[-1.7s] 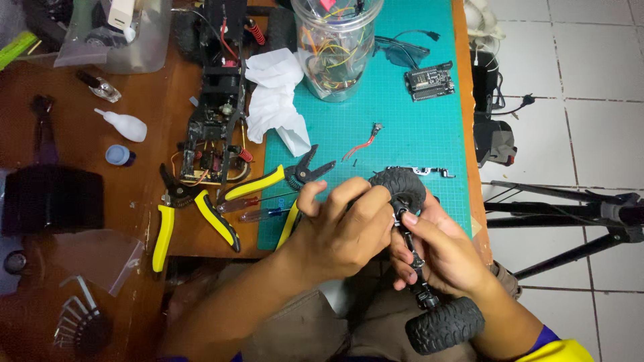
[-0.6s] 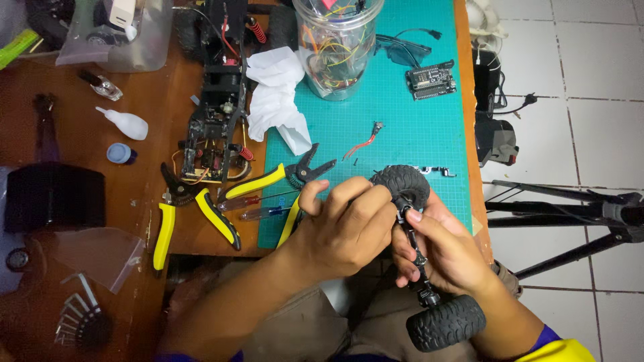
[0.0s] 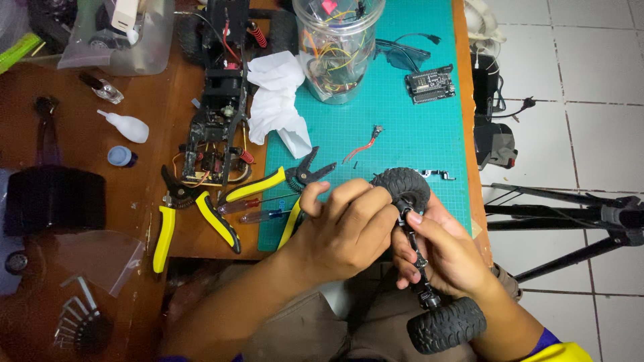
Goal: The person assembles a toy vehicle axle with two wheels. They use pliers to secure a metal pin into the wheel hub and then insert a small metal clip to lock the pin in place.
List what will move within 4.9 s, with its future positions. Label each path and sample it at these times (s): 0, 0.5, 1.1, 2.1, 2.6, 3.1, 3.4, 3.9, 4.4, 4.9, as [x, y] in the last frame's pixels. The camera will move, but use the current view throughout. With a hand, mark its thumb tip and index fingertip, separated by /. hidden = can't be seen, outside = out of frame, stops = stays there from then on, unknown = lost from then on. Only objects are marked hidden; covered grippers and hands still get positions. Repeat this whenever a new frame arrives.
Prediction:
toy axle with two black wheels: [420, 262] [420, 262] [430, 237] [421, 244] [428, 246] [419, 250] [429, 240] [420, 249] [431, 246] [430, 244]
left hand: [388, 220]/[391, 209] [389, 223]/[389, 210] [375, 211]/[375, 199] [373, 211]/[367, 168] [375, 214]/[369, 170] [373, 216]/[376, 171] [373, 214]/[372, 179] [361, 204]/[371, 192] [377, 233]/[377, 187] [379, 220]/[374, 179]
right hand: [413, 214]/[394, 188] [414, 213]/[396, 186] [430, 194]/[418, 176] [414, 205]/[395, 177] [421, 208]/[396, 204] [406, 222]/[402, 171] [401, 223]/[395, 174] [398, 233]/[395, 185] [417, 231]/[404, 176] [417, 217]/[406, 169]

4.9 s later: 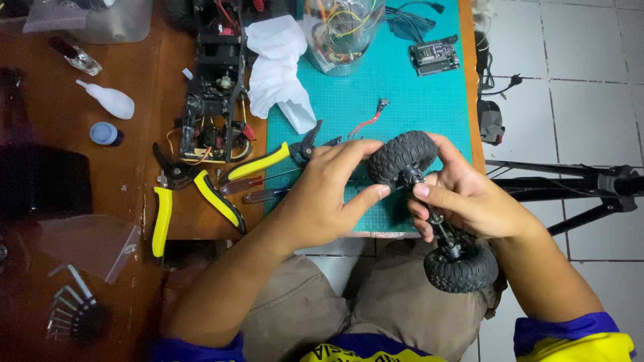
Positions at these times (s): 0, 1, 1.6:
toy axle with two black wheels: [434, 214] [420, 206] [422, 208]
left hand: [384, 191]/[380, 148] [371, 178]/[374, 139] [372, 184]/[374, 147]
right hand: [419, 188]/[407, 139] [416, 188]/[408, 163] [415, 193]/[410, 187]

